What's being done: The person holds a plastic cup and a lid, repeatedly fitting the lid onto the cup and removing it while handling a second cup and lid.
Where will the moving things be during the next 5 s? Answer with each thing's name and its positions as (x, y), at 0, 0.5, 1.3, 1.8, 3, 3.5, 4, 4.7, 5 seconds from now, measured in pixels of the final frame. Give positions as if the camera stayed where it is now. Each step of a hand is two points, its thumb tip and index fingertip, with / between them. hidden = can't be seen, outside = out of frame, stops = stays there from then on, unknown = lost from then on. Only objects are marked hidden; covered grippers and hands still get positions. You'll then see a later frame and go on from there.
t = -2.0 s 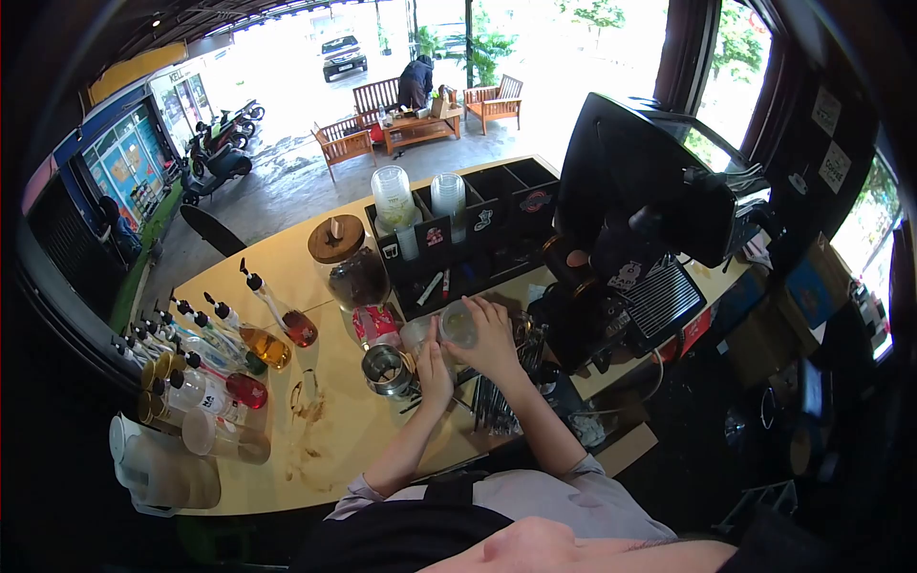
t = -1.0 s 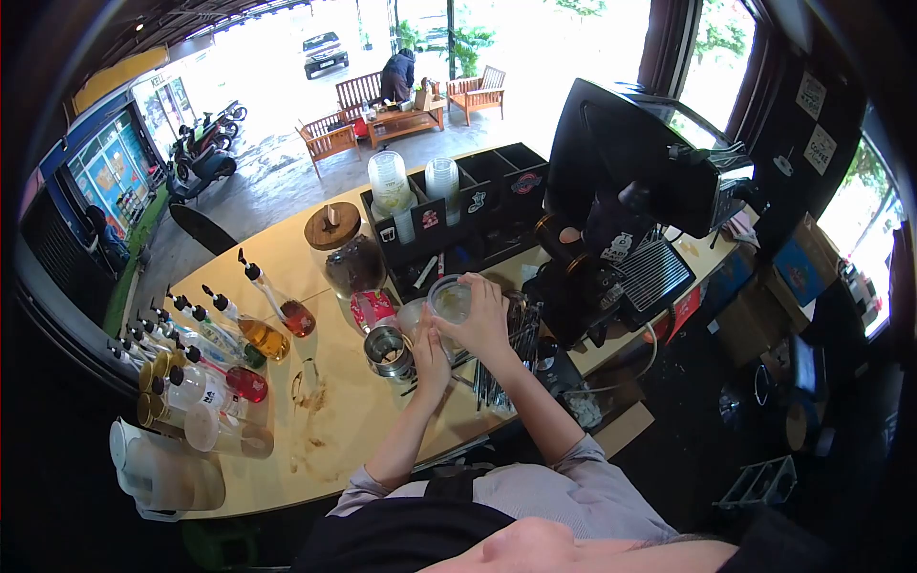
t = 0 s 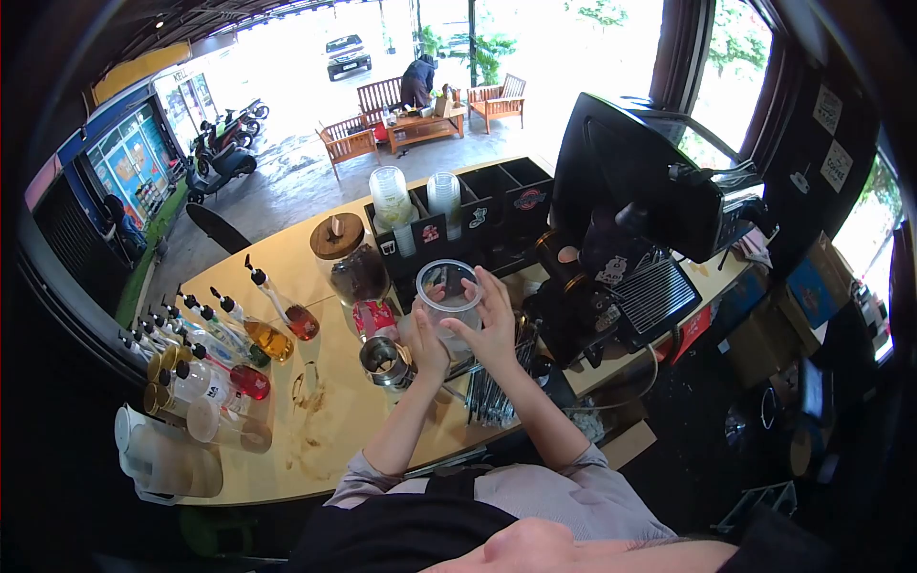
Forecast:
clear plastic cup: (449, 301) (458, 276) (445, 178) (442, 186) stops
clear plastic cup: hidden hidden (456, 324) (456, 324) (456, 324) (458, 318) (459, 303) (459, 296) (474, 260)
left hand: (419, 304)/(433, 283) (425, 286)/(435, 267) (423, 193)/(426, 176) (431, 199)/(429, 179) (427, 331)/(427, 312) (430, 323)/(430, 306) (435, 316)/(433, 295) (431, 299)/(434, 278) (418, 260)/(419, 237)
right hand: (442, 317)/(481, 263) (452, 306)/(477, 261) (432, 169)/(449, 139) (434, 194)/(437, 165) (451, 347)/(458, 295) (454, 337)/(460, 289) (446, 319)/(468, 267) (457, 319)/(479, 265) (470, 280)/(497, 235)

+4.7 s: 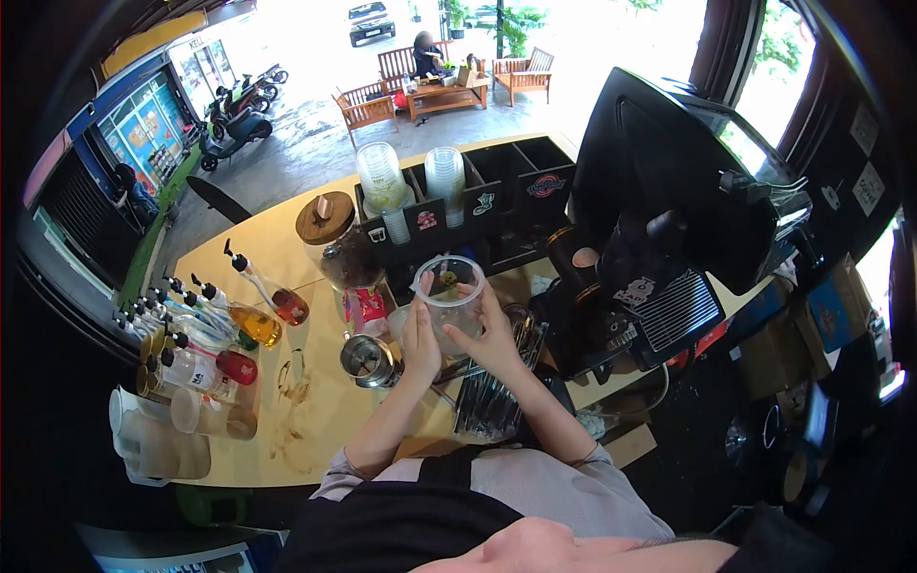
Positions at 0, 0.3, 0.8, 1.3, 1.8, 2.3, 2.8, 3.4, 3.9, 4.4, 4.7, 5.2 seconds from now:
clear plastic cup: (451, 299) (470, 260) (461, 152) (441, 147) (442, 163) stops
left hand: (418, 301)/(426, 275) (401, 260)/(407, 229) (395, 186)/(398, 164) (408, 190)/(414, 170) (413, 196)/(418, 178) (412, 216)/(416, 195) (412, 289)/(417, 260) (417, 324)/(421, 299) (422, 324)/(426, 299) stops
right hand: (447, 326)/(477, 265) (465, 284)/(502, 230) (460, 167)/(492, 129) (429, 151)/(455, 101) (431, 173)/(447, 138) (434, 179)/(449, 139) (446, 298)/(448, 246) (446, 351)/(459, 290) (450, 349)/(465, 290) (448, 343)/(472, 279) (449, 342)/(472, 280) (445, 340)/(471, 287)

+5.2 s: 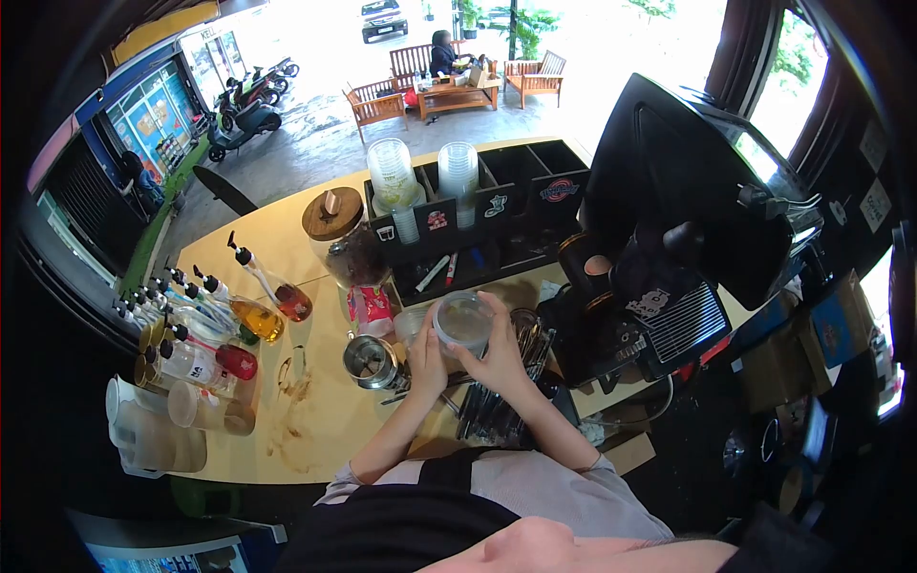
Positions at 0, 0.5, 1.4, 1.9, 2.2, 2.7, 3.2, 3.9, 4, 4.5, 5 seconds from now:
clear plastic cup: (464, 325) (464, 327) (459, 304) (489, 204) (479, 154) (455, 157) stops
left hand: (430, 323)/(439, 302) (432, 325)/(441, 303) (419, 309)/(440, 278) (399, 222)/(410, 195) (424, 179)/(431, 153) (434, 181)/(436, 160) (429, 194)/(432, 174) (415, 316)/(429, 297) (417, 325)/(428, 306) (431, 332)/(431, 307) (428, 331)/(431, 306)
right hand: (453, 345)/(481, 291) (459, 347)/(479, 292) (446, 332)/(491, 272) (482, 228)/(519, 190) (471, 160)/(522, 117) (437, 164)/(461, 128) (440, 177)/(467, 129) (444, 352)/(456, 288) (443, 357)/(454, 294) (450, 341)/(465, 286) (446, 341)/(464, 293)

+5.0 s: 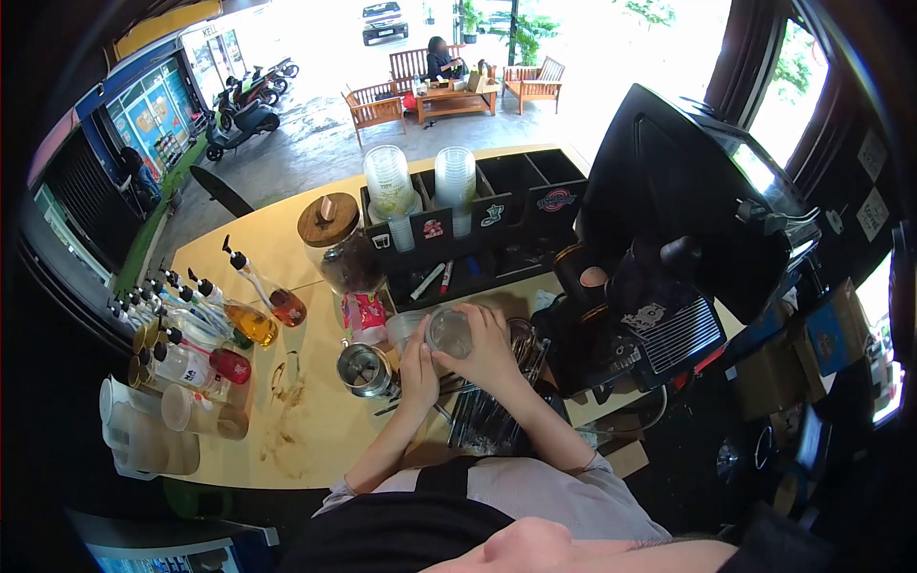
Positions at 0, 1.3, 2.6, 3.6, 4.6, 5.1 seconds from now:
clear plastic cup: (450, 335) (463, 322) (455, 154) (454, 167) stops
left hand: (422, 340)/(426, 315) (423, 326)/(439, 292) (414, 196)/(422, 176) (407, 253)/(413, 226) (421, 352)/(418, 325) (425, 342)/(427, 318)
right hand: (440, 351)/(459, 303) (442, 342)/(501, 277) (438, 152)/(459, 113) (434, 196)/(467, 140) (441, 361)/(463, 300) (438, 346)/(473, 289)

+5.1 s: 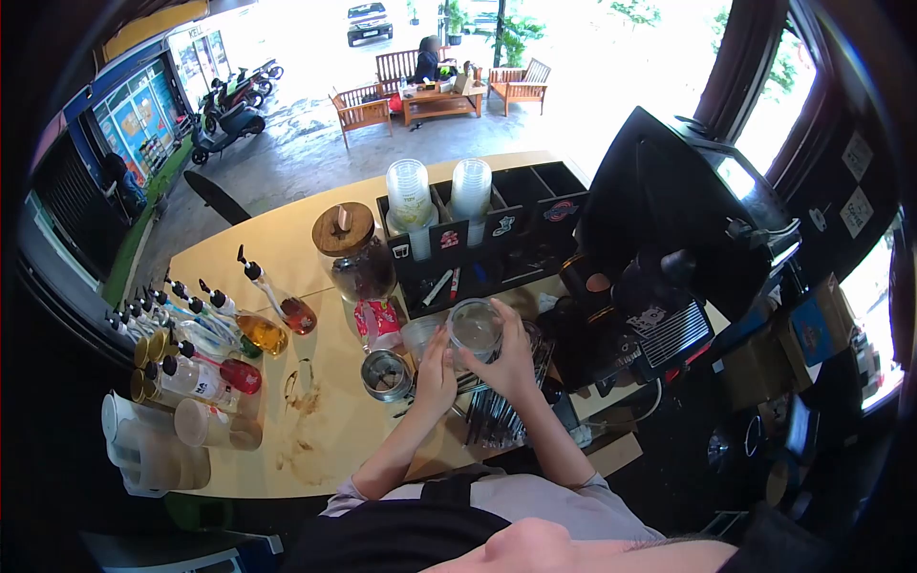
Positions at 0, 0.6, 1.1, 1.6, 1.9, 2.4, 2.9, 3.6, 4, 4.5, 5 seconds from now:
clear plastic cup: (474, 331) (468, 327) (512, 182) (478, 167) (471, 177) stops
left hand: (448, 346)/(447, 324) (440, 327)/(452, 302) (433, 223)/(433, 193) (452, 197)/(453, 176) (452, 204)/(454, 183) (446, 229)/(444, 206) (451, 310)/(455, 286) (447, 364)/(443, 337) (450, 361)/(444, 334) stops
right hand: (463, 350)/(495, 297) (461, 360)/(491, 313) (510, 195)/(551, 159) (462, 167)/(496, 128) (456, 189)/(481, 151) (456, 189)/(485, 150) (472, 310)/(504, 262) (461, 372)/(488, 324) (460, 369)/(478, 325) (465, 363)/(488, 321) (471, 362)/(487, 321)

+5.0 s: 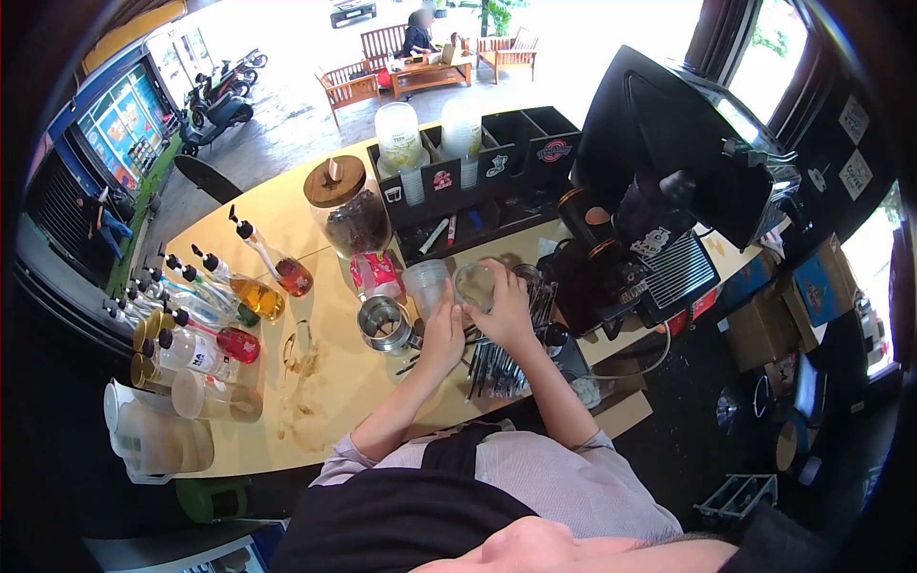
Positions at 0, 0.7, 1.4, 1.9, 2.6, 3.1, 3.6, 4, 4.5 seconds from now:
clear plastic cup: (476, 288) (477, 285) (478, 289) (483, 293) (462, 259) (500, 179) (484, 93) (458, 117) (458, 116)
left hand: (457, 302)/(447, 277) (455, 299)/(447, 273) (450, 267)/(474, 262) (451, 270)/(483, 272) (427, 248)/(459, 238) (428, 193)/(441, 175) (433, 135)/(441, 118) (431, 132)/(439, 125) (424, 157)/(434, 147)
right hand: (471, 303)/(485, 258) (469, 299)/(493, 265) (471, 299)/(506, 268) (479, 290)/(512, 263) (457, 296)/(477, 258) (500, 206)/(535, 177) (467, 96)/(507, 66) (446, 117)/(465, 94) (454, 125)/(470, 93)

